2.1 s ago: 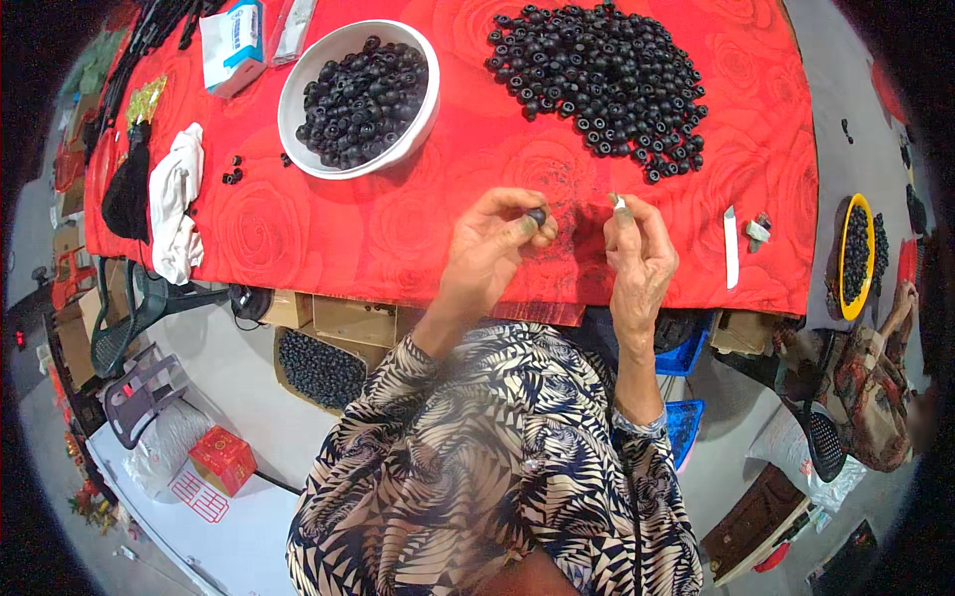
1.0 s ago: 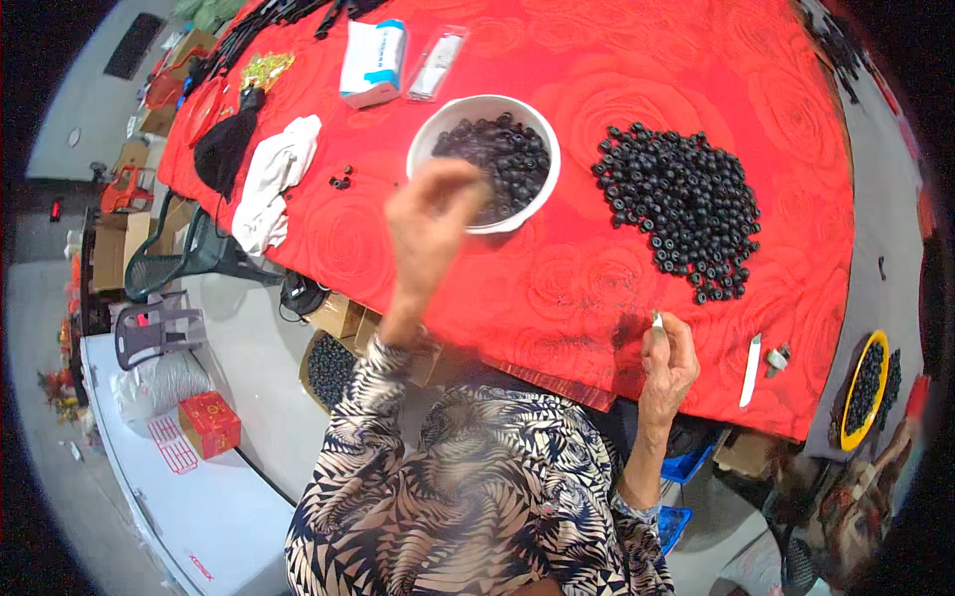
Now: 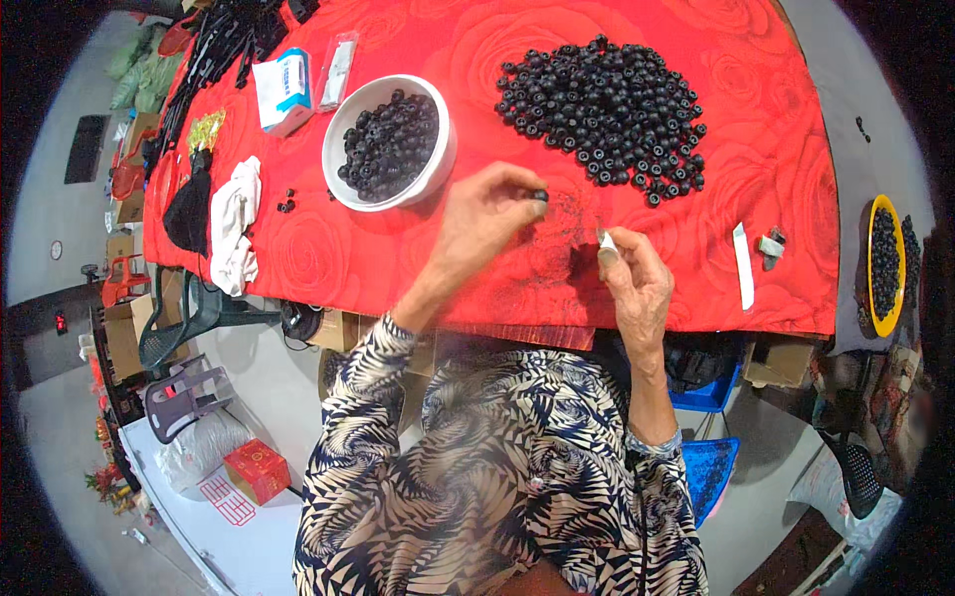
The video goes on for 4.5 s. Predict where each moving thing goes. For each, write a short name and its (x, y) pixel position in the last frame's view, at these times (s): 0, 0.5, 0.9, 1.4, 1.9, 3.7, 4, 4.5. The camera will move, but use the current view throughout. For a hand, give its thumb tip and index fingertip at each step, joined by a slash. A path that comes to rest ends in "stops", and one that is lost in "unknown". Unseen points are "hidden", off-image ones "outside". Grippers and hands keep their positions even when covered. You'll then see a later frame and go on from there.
small blade with white wrapped handle: (607, 243) (616, 249) (586, 282) (567, 288) (563, 287) (614, 243) (616, 250) (616, 255)
black plastic bead: (539, 195) (535, 244) (541, 254) (539, 260) (538, 261) (533, 268) (538, 261) (549, 270)
left hand: (540, 207)/(538, 189) (532, 254)/(537, 235) (537, 265)/(541, 242) (531, 275)/(533, 248) (527, 273)/(528, 245) (523, 270)/(526, 262) (526, 263)/(537, 242) (535, 266)/(544, 259)
right hand: (603, 253)/(602, 240) (613, 257)/(611, 245) (577, 295)/(587, 272) (556, 302)/(576, 276) (552, 298)/(571, 276) (609, 246)/(630, 240) (604, 253)/(625, 248) (603, 261)/(620, 249)

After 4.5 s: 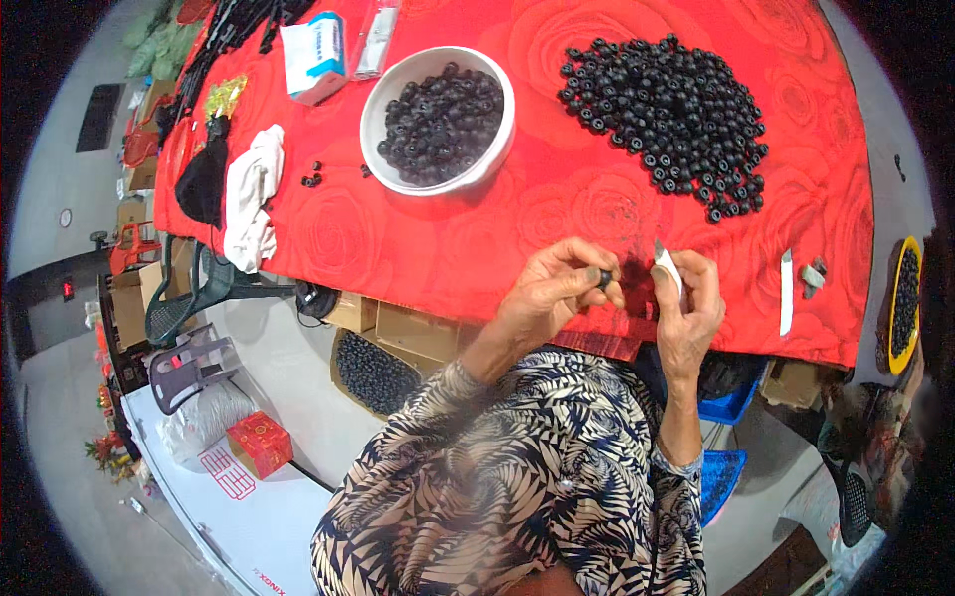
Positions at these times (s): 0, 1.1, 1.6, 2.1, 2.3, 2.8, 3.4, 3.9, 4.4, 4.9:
small blade with white wrapped handle: (668, 267) (628, 339) (623, 373) (646, 333) (690, 314) (687, 305) (678, 304) (694, 305) (657, 314) (651, 321)
black plastic bead: (604, 277) (613, 296) (615, 302) (611, 300) (506, 186) hidden hidden hidden hidden hidden
black plastic bead: hidden hidden hidden hidden hidden hidden (662, 188) (632, 236) (613, 265) (621, 279)
left hand: (591, 272)/(600, 265) (601, 294)/(612, 268) (600, 299)/(614, 282) (596, 298)/(600, 281) (504, 200)/(498, 183) (605, 193)/(610, 179) (660, 196)/(660, 181) (625, 249)/(626, 225) (592, 268)/(601, 243) (600, 274)/(608, 259)
right hand: (655, 271)/(672, 261) (613, 312)/(625, 287) (615, 321)/(621, 305) (622, 306)/(634, 281) (663, 287)/(673, 275) (662, 284)/(674, 273) (656, 291)/(669, 275) (667, 286)/(677, 274) (622, 287)/(636, 264) (618, 291)/(629, 270)

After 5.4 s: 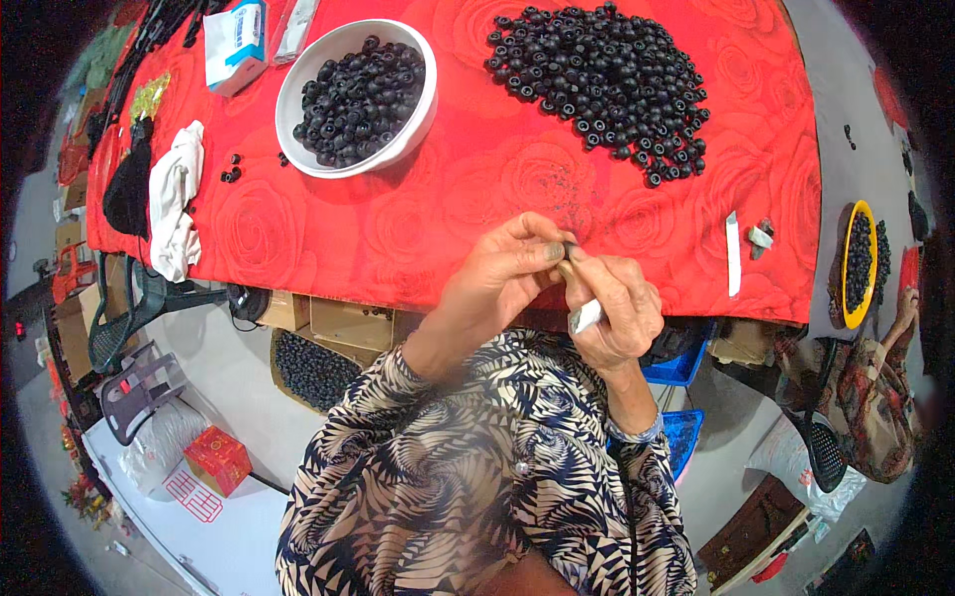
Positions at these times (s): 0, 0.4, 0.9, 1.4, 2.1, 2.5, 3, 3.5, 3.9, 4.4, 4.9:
small blade with white wrapped handle: (586, 314) (588, 254) (573, 261) (570, 260) (568, 263) (604, 216) (579, 277) (554, 305) (553, 318) (572, 330) (650, 274)
black plastic bead: (567, 250) (549, 224) (547, 227) (543, 229) (535, 232) (526, 250) (544, 245) (544, 251) (555, 253) (566, 262) hidden
left hand: (548, 245)/(555, 233) (529, 226)/(539, 206) (522, 231)/(533, 210) (525, 232)/(532, 212) (517, 234)/(522, 219) (520, 260)/(522, 246) (520, 240)/(530, 231) (526, 246)/(536, 241) (536, 249)/(542, 244) (544, 265)/(547, 255) (334, 94)/(326, 79)
right hand: (570, 265)/(582, 254) (577, 265)/(596, 232) (558, 271)/(587, 249) (556, 269)/(584, 250) (551, 270)/(577, 250) (600, 217)/(617, 213) (553, 276)/(558, 234) (560, 284)/(558, 249) (555, 291)/(565, 257) (564, 281)/(573, 269) (633, 250)/(647, 244)

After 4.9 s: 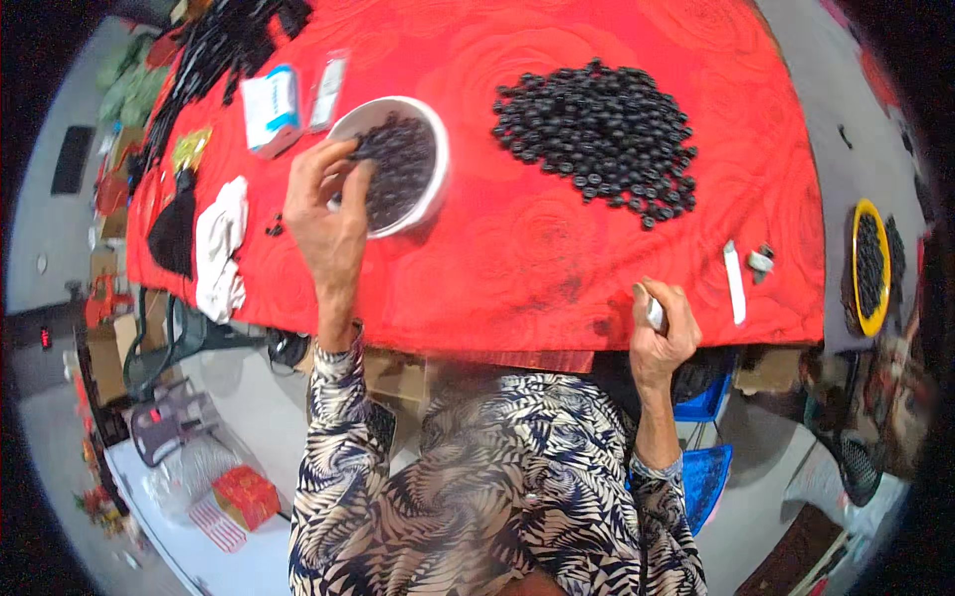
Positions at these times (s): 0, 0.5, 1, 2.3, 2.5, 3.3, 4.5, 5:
small blade with white wrapped handle: (655, 313) (658, 309) (658, 309) (583, 342) (582, 350) (561, 323) (569, 312) (553, 319)
black plastic bead: hidden hidden (577, 221) (538, 308) (541, 305) (527, 291) (529, 297) (526, 286)
left hand: (367, 165)/(360, 152) (594, 201)/(587, 190) (573, 228)/(572, 210) (523, 312)/(522, 301) (527, 310)/(529, 299) (511, 299)/(518, 281) stops
right hand: (639, 292)/(649, 285) (639, 291)/(652, 284) (640, 293)/(653, 283) (548, 320)/(549, 304) (553, 318)/(555, 307) (546, 333)/(570, 309) (554, 323)/(575, 301) (544, 330)/(563, 308)

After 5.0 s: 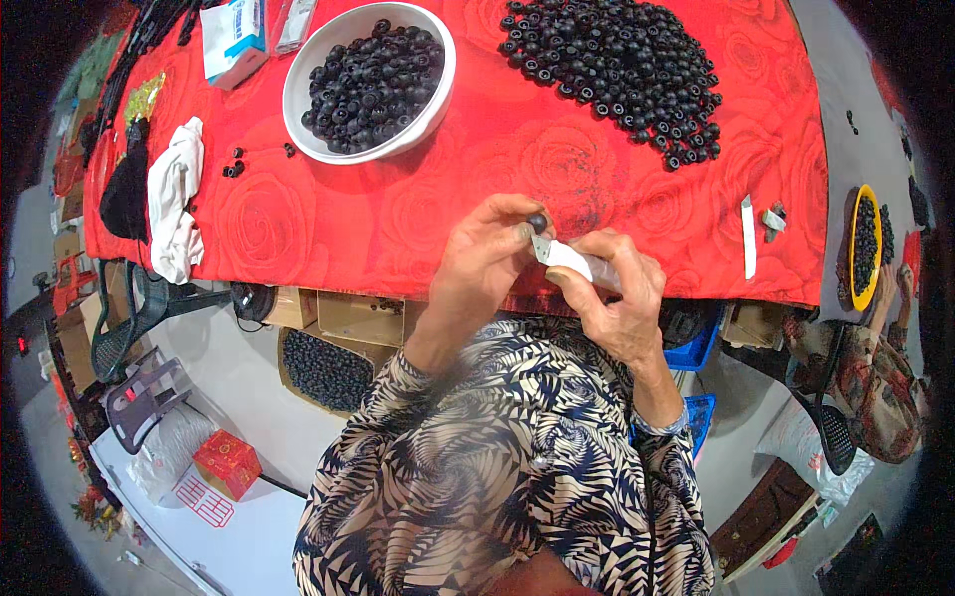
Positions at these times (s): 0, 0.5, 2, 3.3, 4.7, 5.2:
small blade with white wrapped handle: (569, 261) (572, 254) (569, 257) (571, 259) (565, 314) (586, 318)
black plastic bead: (537, 222) (538, 217) (538, 228) (533, 234) (550, 252) (532, 213)
left hand: (519, 231)/(531, 209) (515, 221)/(526, 201) (519, 231)/(527, 212) (516, 239)/(520, 216) (530, 248)/(536, 239) (515, 219)/(513, 202)
right hand: (557, 273)/(581, 249) (558, 264)/(581, 242) (560, 269)/(584, 248) (556, 272)/(576, 249) (558, 271)/(566, 245) (568, 273)/(583, 272)

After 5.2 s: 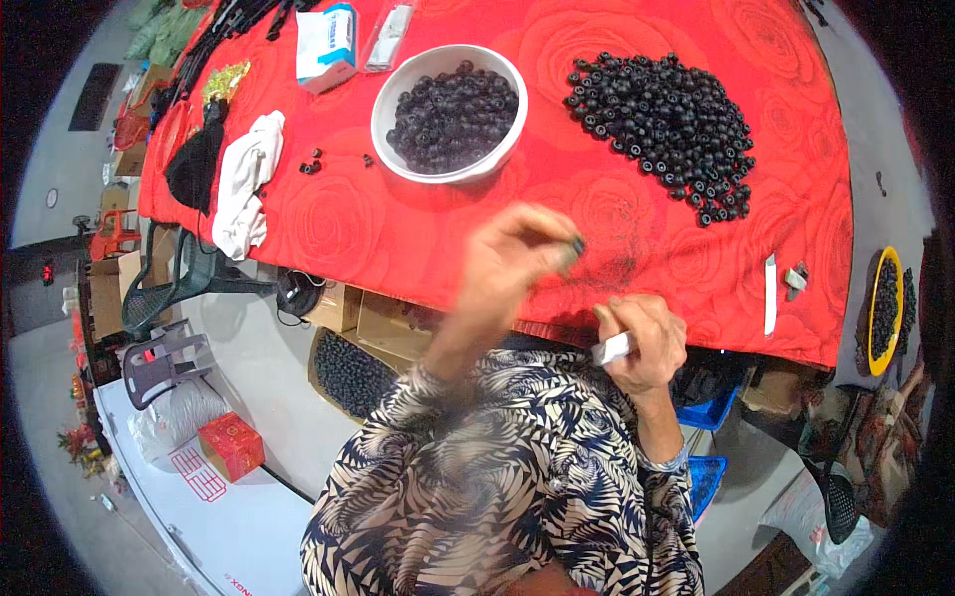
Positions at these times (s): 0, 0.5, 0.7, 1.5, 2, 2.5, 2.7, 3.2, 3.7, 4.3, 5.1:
small blade with white wrapped handle: (612, 349) (681, 312) (683, 311) (686, 316) (685, 299) (658, 296) (660, 308) (663, 297) (628, 288) (623, 285) (671, 242)
black plastic bead: hidden hidden hidden hidden (614, 246) (624, 264) (625, 268) (615, 251) (603, 253) (598, 256) (600, 302)
left hand: (560, 251)/(560, 236) (551, 154)/(553, 138) (627, 180)/(627, 166) (630, 189)/(633, 171) (599, 245)/(612, 232) (603, 260)/(611, 250) (605, 264)/(611, 258) (597, 251)/(611, 237) (585, 252)/(594, 238) (583, 257)/(591, 239) (583, 283)/(590, 273)
right hand: (601, 307)/(614, 306) (661, 285)/(672, 286) (659, 285)/(672, 285) (663, 292)/(670, 286) (648, 282)/(657, 269) (615, 278)/(631, 251) (616, 282)/(633, 257) (637, 293)/(654, 263) (616, 299)/(641, 280) (610, 298)/(635, 278) (654, 259)/(670, 253)

